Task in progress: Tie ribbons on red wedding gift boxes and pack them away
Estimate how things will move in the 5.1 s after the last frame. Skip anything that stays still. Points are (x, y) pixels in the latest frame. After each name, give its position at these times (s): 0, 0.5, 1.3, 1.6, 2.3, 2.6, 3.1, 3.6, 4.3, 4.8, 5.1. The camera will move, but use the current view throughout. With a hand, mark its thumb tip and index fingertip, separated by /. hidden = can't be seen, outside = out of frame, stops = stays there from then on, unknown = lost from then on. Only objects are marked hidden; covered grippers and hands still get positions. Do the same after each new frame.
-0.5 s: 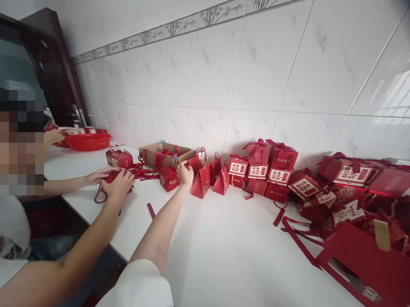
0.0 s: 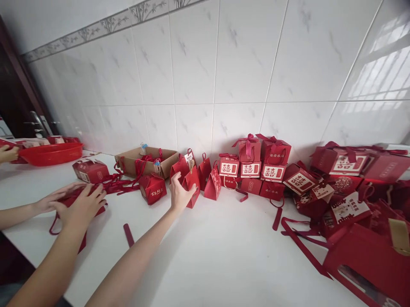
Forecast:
red window gift box with gold ribbon loop: (192, 186) (247, 227) outside outside outside outside outside outside outside outside outside
left hand: (192, 183)/(183, 174) (227, 217)/(224, 219) outside outside outside outside outside outside (353, 275)/(349, 278) unknown

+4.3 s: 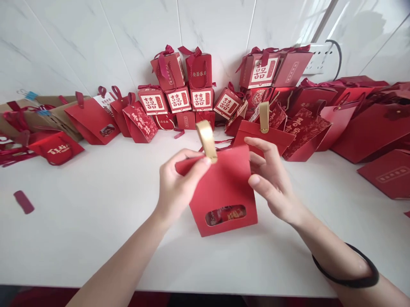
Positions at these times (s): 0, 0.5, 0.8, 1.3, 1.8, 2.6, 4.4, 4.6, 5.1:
red window gift box with gold ribbon loop: (222, 191) (216, 189) (217, 187) (223, 213) (238, 226) (223, 197) (213, 205) (228, 171) (224, 173)
right hand: (248, 175)/(242, 146) (245, 163)/(219, 166) (246, 160)/(222, 170) (234, 169)/(227, 175) (235, 167)/(222, 180) (236, 196)/(233, 194) (227, 180)/(218, 189) (240, 165)/(235, 171) (239, 158)/(233, 167)

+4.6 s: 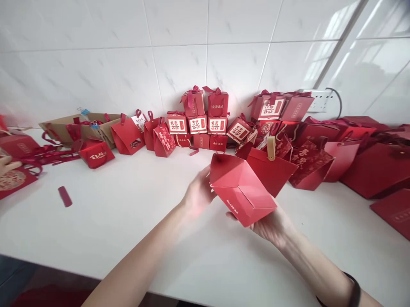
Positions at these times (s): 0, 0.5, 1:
red window gift box with gold ribbon loop: (240, 189) (236, 190) (231, 208)
left hand: (209, 162)/(223, 163) (216, 169)/(228, 162) (222, 180)/(240, 192)
right hand: (251, 185)/(246, 190) (250, 179)/(244, 187) (249, 193)/(236, 181)

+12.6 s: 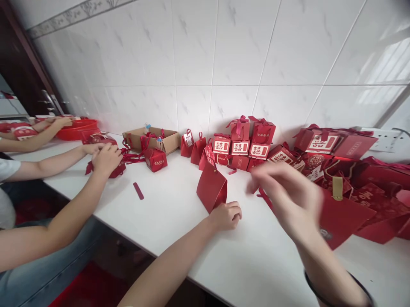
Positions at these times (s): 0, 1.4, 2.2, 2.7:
red window gift box with red ribbon loop: (211, 188) (275, 220) (274, 220) (276, 242)
left hand: (234, 216)/(239, 222) (267, 200)/(270, 197) (273, 199)/(267, 202) (268, 198)/(267, 200)
right hand: (246, 173)/(242, 177) (273, 183)/(271, 184) (279, 190)/(278, 189) (289, 209)/(291, 217)

